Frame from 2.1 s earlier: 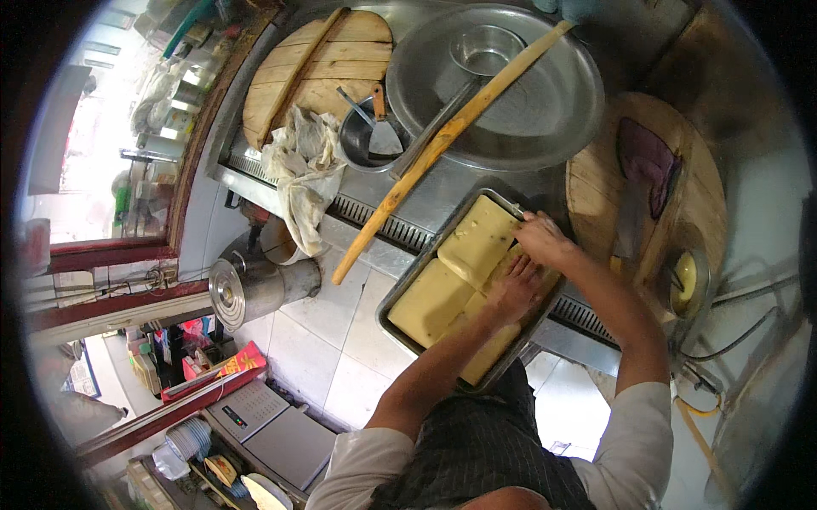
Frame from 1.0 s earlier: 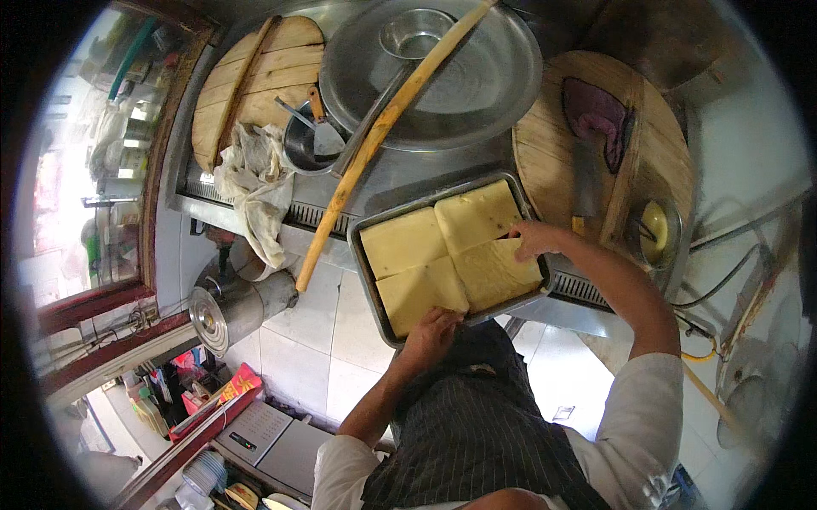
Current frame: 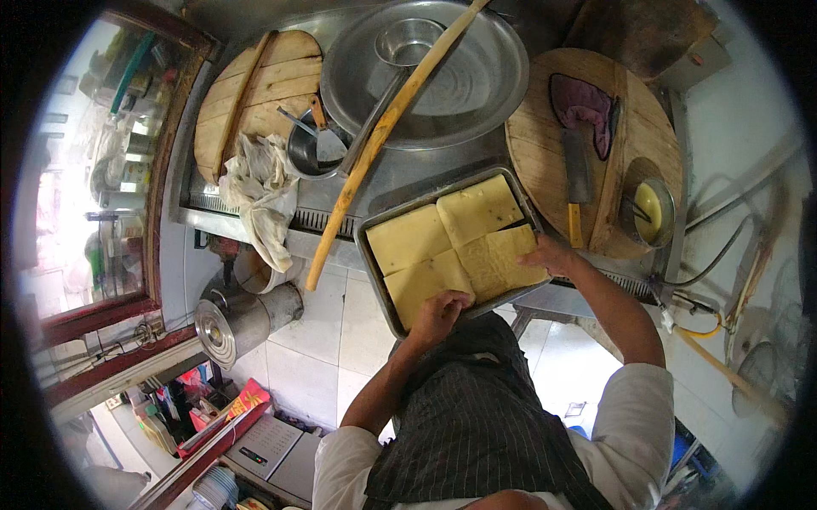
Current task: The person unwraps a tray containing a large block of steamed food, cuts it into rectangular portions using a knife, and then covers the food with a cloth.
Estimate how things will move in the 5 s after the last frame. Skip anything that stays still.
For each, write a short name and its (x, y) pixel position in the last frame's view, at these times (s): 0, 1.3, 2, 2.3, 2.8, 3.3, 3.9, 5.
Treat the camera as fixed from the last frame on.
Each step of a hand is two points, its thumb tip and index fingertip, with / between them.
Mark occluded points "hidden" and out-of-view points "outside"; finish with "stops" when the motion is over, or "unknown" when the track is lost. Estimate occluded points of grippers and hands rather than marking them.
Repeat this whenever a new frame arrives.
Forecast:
rectangular metal tray of yellow food: (453, 252) (453, 252) (453, 252) (453, 252) (452, 251) (455, 250) (457, 252) (450, 273)
yellow steamed food slab: (499, 261) (474, 276) (502, 256) (497, 254) (461, 312) stops
left hand: (458, 304)/(464, 300) (452, 258)/(477, 255) (481, 255)/(487, 251) (486, 263)/(487, 256) (360, 289)/(350, 282) (407, 298)/(412, 296) (376, 281)/(372, 270) (317, 308)/(317, 311)
right hand: (518, 260)/(514, 245) (514, 255)/(504, 250) (522, 245)/(533, 240) (518, 248)/(529, 238) (540, 268)/(545, 246) (509, 298)/(533, 285) (485, 311)/(502, 305) (509, 316)/(519, 306)

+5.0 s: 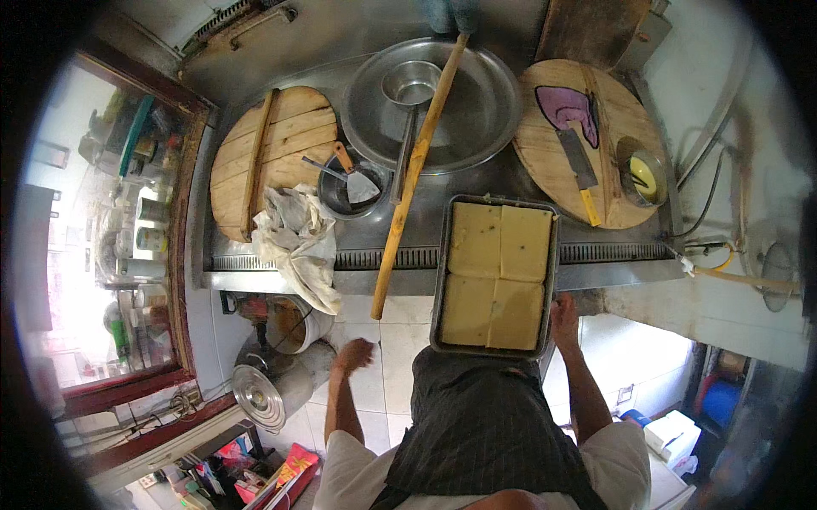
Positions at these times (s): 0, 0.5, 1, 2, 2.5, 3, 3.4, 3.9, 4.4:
white cloth with yellow stains: (297, 245) (298, 241) (274, 243) (372, 232) (662, 177) (708, 233) (685, 241) (656, 207) (690, 215)
gray-brown gauze cloth: hidden hidden hidden hidden (567, 230) (621, 209) (694, 184) (682, 213) (540, 266)
left hand: (373, 345)/(372, 349) (306, 278)/(301, 278) (224, 244)/(227, 245) (182, 107)/(182, 104) (639, 143)/(617, 79) (684, 39)/(648, 42) (785, 273)/(803, 245) unknown
right hand: (555, 304)/(561, 294) (577, 309)/(583, 298) (582, 286)/(584, 277) (447, 157)/(446, 135) (771, 112)/(743, 93) unknown

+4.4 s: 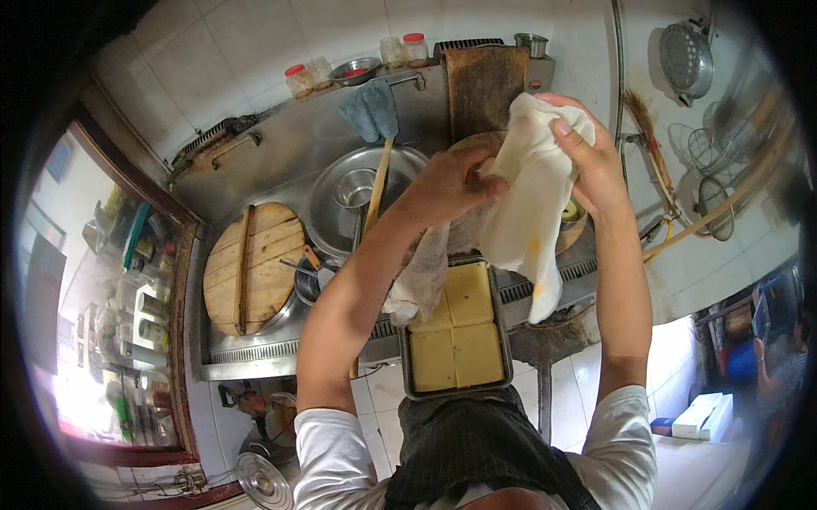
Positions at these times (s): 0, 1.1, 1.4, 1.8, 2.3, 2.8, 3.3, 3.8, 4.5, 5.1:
white cloth with yellow stains: (534, 198) (442, 273) (448, 323) (453, 342) (462, 308) (450, 309) (447, 303) (397, 280) (446, 322) (451, 323)
gray-brown gauze cloth: (424, 270) (348, 271) (358, 339) (361, 356) (358, 323) (358, 351) (355, 340) (356, 374) (405, 381) (407, 380)
left hand: (505, 184)/(500, 159) (376, 342)/(371, 333) (397, 406)/(396, 401) (397, 436)/(394, 435) (371, 325)/(369, 325) (395, 376)/(393, 374) (387, 375)/(382, 370) (390, 438)/(383, 433) (498, 403)/(494, 403) (486, 408)/(485, 403)
right hand: (556, 121)/(541, 102) (551, 310)/(557, 299) (533, 384)/(531, 380) (539, 412)/(538, 406) (516, 275)/(510, 266) (524, 314)/(529, 316) (513, 283)/(515, 279) (408, 203)/(402, 200) (476, 252)/(471, 248) (484, 250)/(482, 235)

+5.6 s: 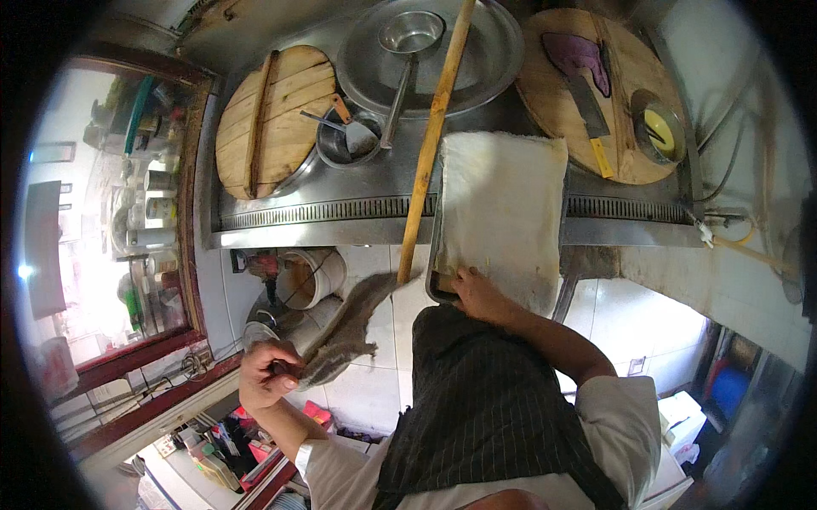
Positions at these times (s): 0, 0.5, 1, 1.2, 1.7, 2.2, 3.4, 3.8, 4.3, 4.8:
rectangular metal tray of yellow food: (440, 278) (440, 278) (440, 278) (440, 278) (440, 278) (440, 278) (440, 278) (440, 278) (440, 278) (503, 226)
white cloth with yellow stains: (502, 217) (503, 214) (505, 213) (505, 213) (503, 218) (502, 213) (461, 148) stops
gray-brown gauze cloth: (345, 331) (340, 331) (343, 323) (330, 332) (331, 312) (305, 332) (610, 46) (530, 192) (502, 220) (499, 215)
left hand: (297, 384)/(296, 362) (290, 354)/(282, 334) (292, 334)/(286, 317) (291, 328)/(286, 314) (281, 318)/(277, 309) (250, 339)/(247, 320) outside (444, 258)/(446, 250) (434, 308)/(438, 300) (441, 259)/(428, 251)
right hand: (460, 300)/(456, 284) (473, 290)/(474, 281) (474, 287)/(479, 281) (472, 283)/(475, 277) (464, 298)/(463, 293) (451, 303)/(447, 283) unknown

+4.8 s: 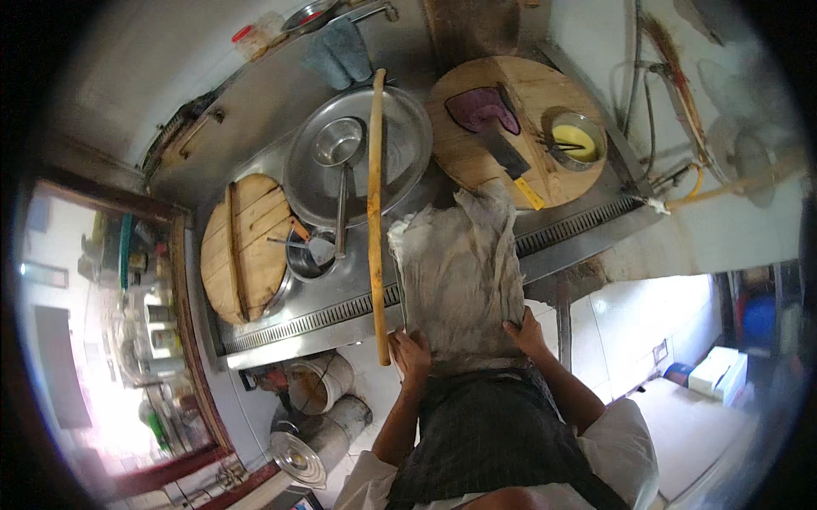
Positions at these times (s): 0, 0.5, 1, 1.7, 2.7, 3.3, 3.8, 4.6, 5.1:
rectangular metal tray of yellow food: (460, 291) (474, 317) (622, 363) (722, 356) (766, 227) (717, 164) (668, 148) (653, 157) (653, 157)
gray-brown gauze cloth: (460, 280) (474, 305) (608, 348) (708, 354) (759, 228) (712, 165) (665, 148) (653, 155) (653, 155)
left hand: (421, 336)/(408, 333) (425, 345)/(420, 341) (562, 351)/(545, 325) (705, 332)/(700, 325) (751, 224)/(744, 227) (756, 202)/(755, 203) (756, 206)/(755, 208) (737, 202)/(735, 203) (729, 234)/(727, 236)
right hand: (506, 322)/(519, 309) (518, 352)/(520, 352) (612, 420)/(598, 409) (698, 398)/(690, 393) (770, 262)/(767, 257) (732, 181)/(728, 180) (681, 163)/(674, 159) (693, 175)/(691, 176) (737, 236)/(737, 239)

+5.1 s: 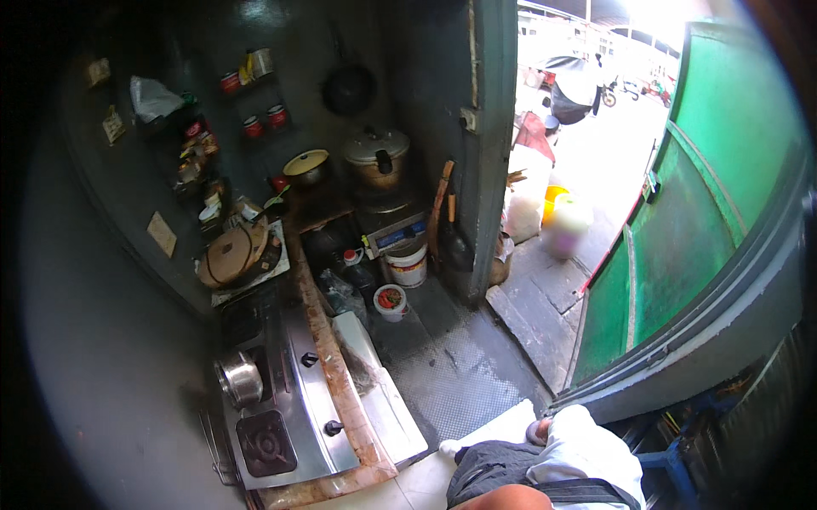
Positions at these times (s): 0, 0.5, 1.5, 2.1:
left hand: (398, 478)/(399, 479) outside outside outside
right hand: (533, 433)/(535, 435) (462, 422)/(461, 424) outside outside

